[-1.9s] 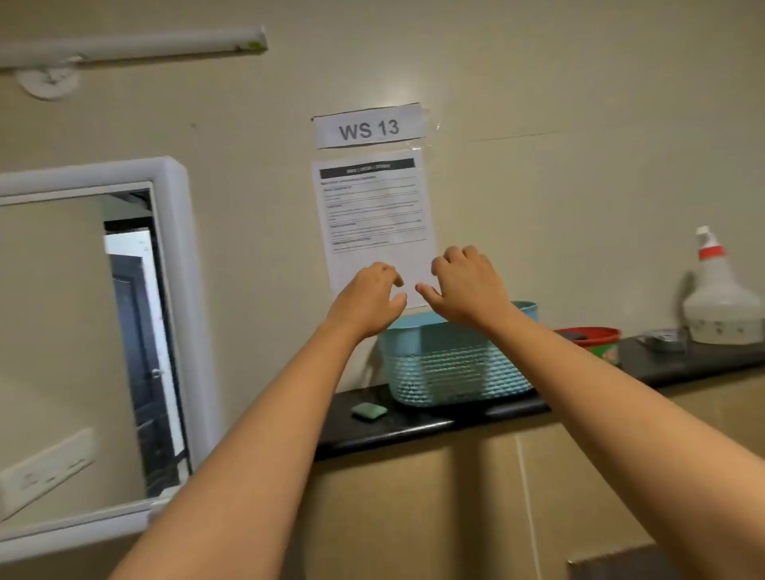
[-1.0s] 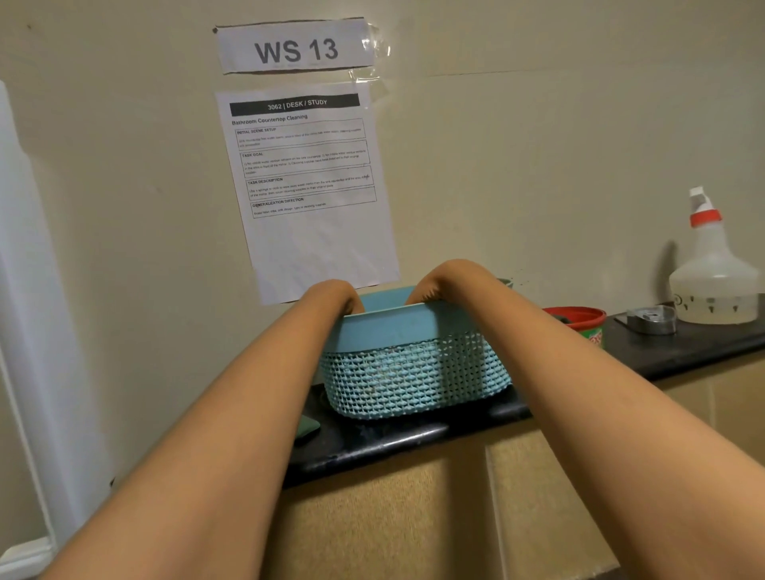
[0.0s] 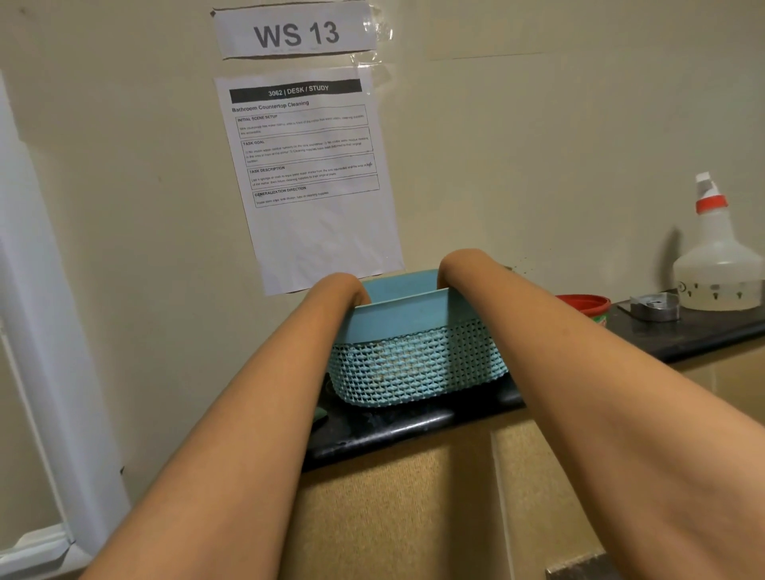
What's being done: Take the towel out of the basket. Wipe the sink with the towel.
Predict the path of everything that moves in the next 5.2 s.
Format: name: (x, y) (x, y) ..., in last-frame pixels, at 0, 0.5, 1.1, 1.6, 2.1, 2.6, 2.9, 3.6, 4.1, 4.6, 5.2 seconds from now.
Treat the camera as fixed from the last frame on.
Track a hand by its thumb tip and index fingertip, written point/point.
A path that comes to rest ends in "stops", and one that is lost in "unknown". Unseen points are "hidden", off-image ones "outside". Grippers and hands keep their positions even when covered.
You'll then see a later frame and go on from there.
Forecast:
brown towel with red stripes: hidden (404, 264) (371, 200) (320, 230) (139, 573) outside outside outside outside outside outside
left hand: (357, 314)/(344, 313) (380, 316)/(376, 303) (344, 205)/(327, 224) (272, 225)/(262, 224) outside outside outside outside outside outside outside
right hand: (447, 287)/(452, 281) (402, 255)/(386, 249) (400, 155)/(401, 138) (351, 172)/(346, 186) (198, 484)/(195, 471) outside outside outside outside outside outside

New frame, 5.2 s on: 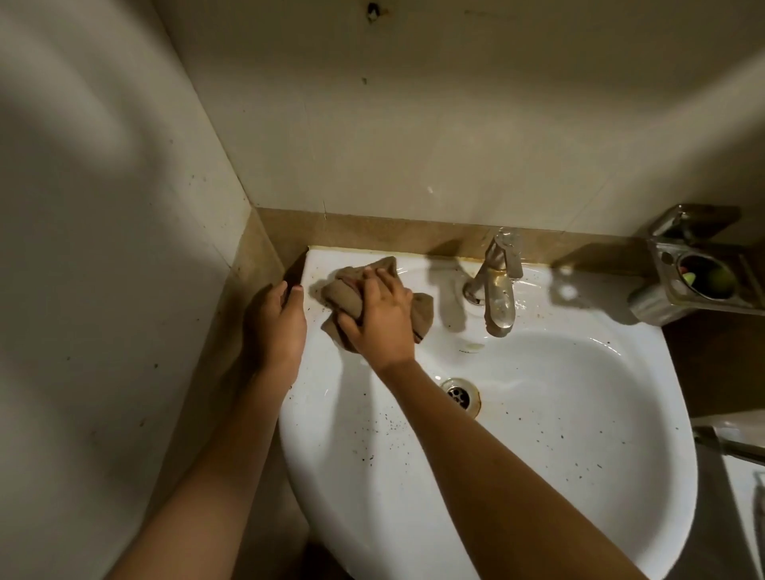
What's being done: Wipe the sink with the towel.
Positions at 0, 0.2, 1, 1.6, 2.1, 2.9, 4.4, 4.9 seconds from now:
brown towel with red stripes: (373, 304) (341, 323) (358, 286) (329, 295) (318, 330) (293, 429) (387, 376) (363, 410)
left hand: (296, 286)/(293, 282) (287, 290)/(306, 299) (269, 285)/(289, 294) (282, 292)/(288, 283) (264, 329)/(281, 329) (254, 457)/(261, 431) (390, 372)/(389, 334) (274, 389)/(256, 361)
right hand: (339, 312)/(360, 282) (323, 317)/(338, 295) (330, 288)/(342, 264) (288, 311)/(290, 283) (270, 343)/(278, 318) (263, 471)/(259, 434) (355, 385)/(386, 342) (339, 395)/(364, 362)

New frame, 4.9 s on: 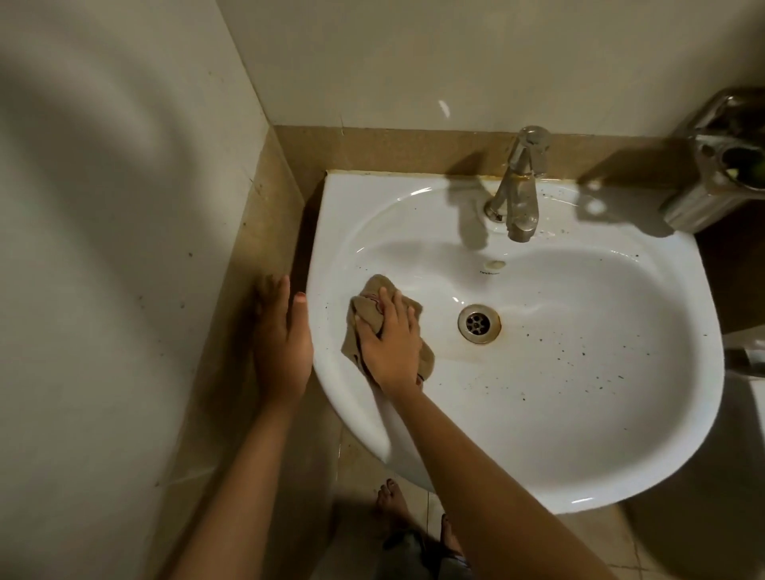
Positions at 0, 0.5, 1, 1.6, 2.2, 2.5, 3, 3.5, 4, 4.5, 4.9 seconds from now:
brown towel with red stripes: (385, 329) (325, 355) (421, 354) (334, 373) (476, 481) (445, 479) (394, 307) (381, 282) (357, 386) (504, 450) (326, 280)
left hand: (300, 299)/(281, 276) (286, 331)/(277, 313) (332, 370)/(299, 350) (281, 381)/(260, 362) (321, 428)/(299, 400) (321, 409)/(300, 384) (288, 319)/(268, 296) (287, 294)/(278, 279) (291, 320)/(279, 303) (321, 383)/(299, 362) (276, 354)/(263, 336)
right hand: (361, 313)/(385, 285) (310, 384)/(310, 336) (394, 354)/(407, 321) (312, 382)/(324, 341) (455, 483)/(462, 457) (418, 474)/(425, 443) (383, 295)/(392, 297) (358, 279)/(384, 259) (336, 413)/(329, 370) (475, 465)/(467, 446) (300, 291)/(308, 273)

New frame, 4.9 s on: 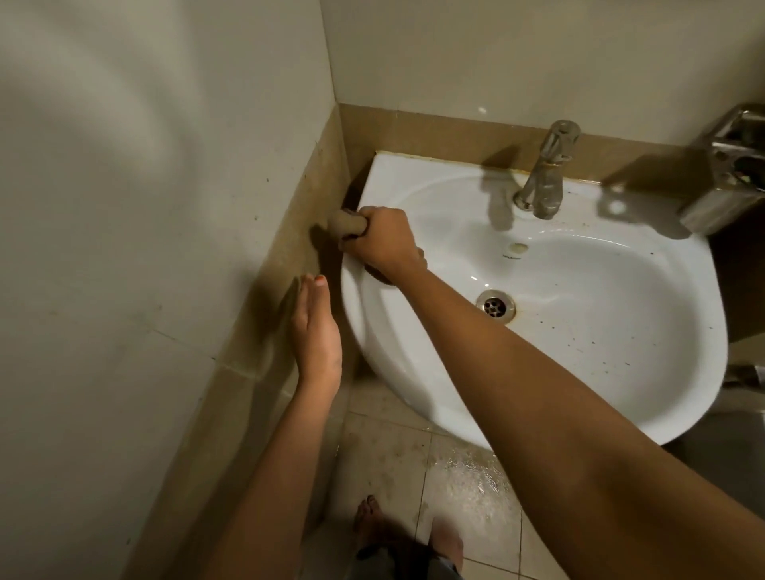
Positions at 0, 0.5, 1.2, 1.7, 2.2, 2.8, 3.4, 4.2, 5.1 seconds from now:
brown towel with red stripes: (365, 237) (360, 326) (456, 355) (499, 363) (474, 376) (530, 395) (418, 395) (631, 448) (537, 391)
left hand: (319, 280)/(307, 271) (335, 296)/(325, 289) (442, 319)/(407, 289) (468, 327)/(466, 315) (450, 310)/(437, 294) (461, 341)/(444, 318) (374, 350)/(366, 326) (574, 407)/(560, 408) (490, 346)/(475, 342)
right hand: (341, 242)/(350, 230) (347, 330)/(339, 310) (426, 365)/(430, 361) (452, 338)/(462, 312) (418, 339)/(432, 334) (496, 369)/(503, 367) (365, 395)/(375, 362) (568, 452)/(569, 428) (485, 394)/(489, 373)

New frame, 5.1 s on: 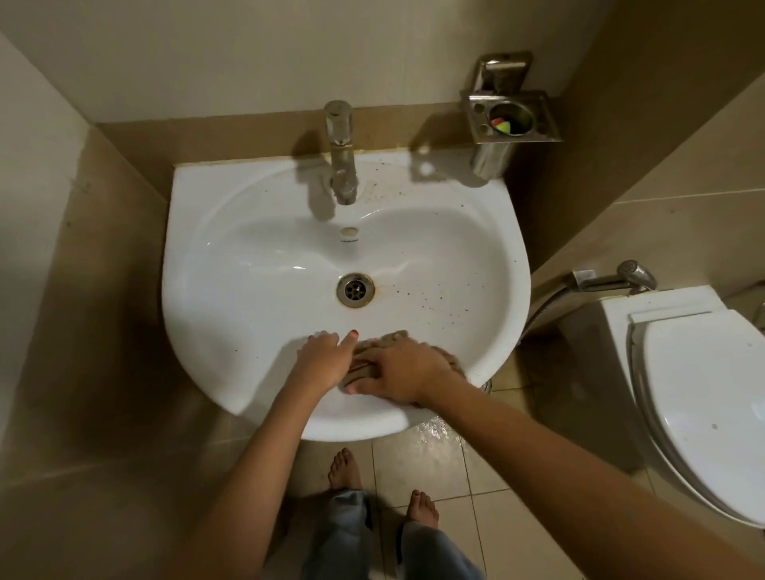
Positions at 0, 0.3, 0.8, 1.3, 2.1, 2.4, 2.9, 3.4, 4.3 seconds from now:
brown towel with red stripes: (397, 362) (507, 298) (398, 291) (273, 331) (425, 280) (495, 262) (528, 290) (480, 306) (495, 334)
left hand: (345, 336)/(338, 333) (357, 330)/(349, 316) (326, 318)/(300, 297) (251, 309)/(219, 278) (412, 286)/(392, 266) (474, 271)/(458, 253) (538, 292)/(507, 265) (440, 301)/(413, 296) (506, 332)/(467, 298)
right hand: (346, 385)/(356, 358) (453, 311)/(463, 275) (360, 304)/(372, 265) (222, 348)/(218, 306) (396, 286)/(391, 252) (459, 269)/(458, 233) (500, 288)/(506, 271) (460, 324)/(455, 289) (462, 347)/(456, 323)

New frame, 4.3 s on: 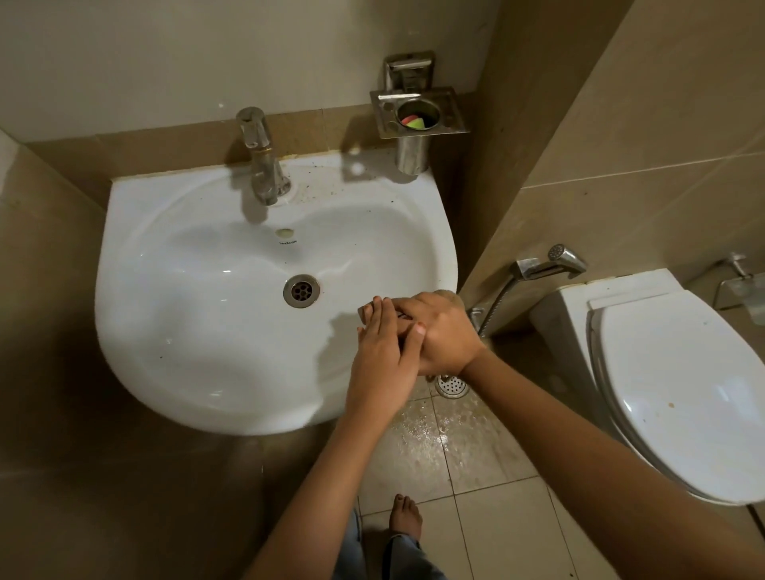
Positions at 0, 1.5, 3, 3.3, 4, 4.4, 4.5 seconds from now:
brown towel with red stripes: (418, 321) (415, 215) (331, 219) (345, 209) (325, 241) (327, 212) (336, 211)
left hand: (421, 317)/(389, 287) (390, 228)/(367, 217) (254, 215)/(254, 208) stops
right hand: (385, 334)/(383, 312) (401, 231)/(403, 212) (301, 197)/(295, 195) (314, 178)/(322, 161) (310, 195)/(306, 186) (292, 184)/(288, 160) (300, 182)/(303, 156)

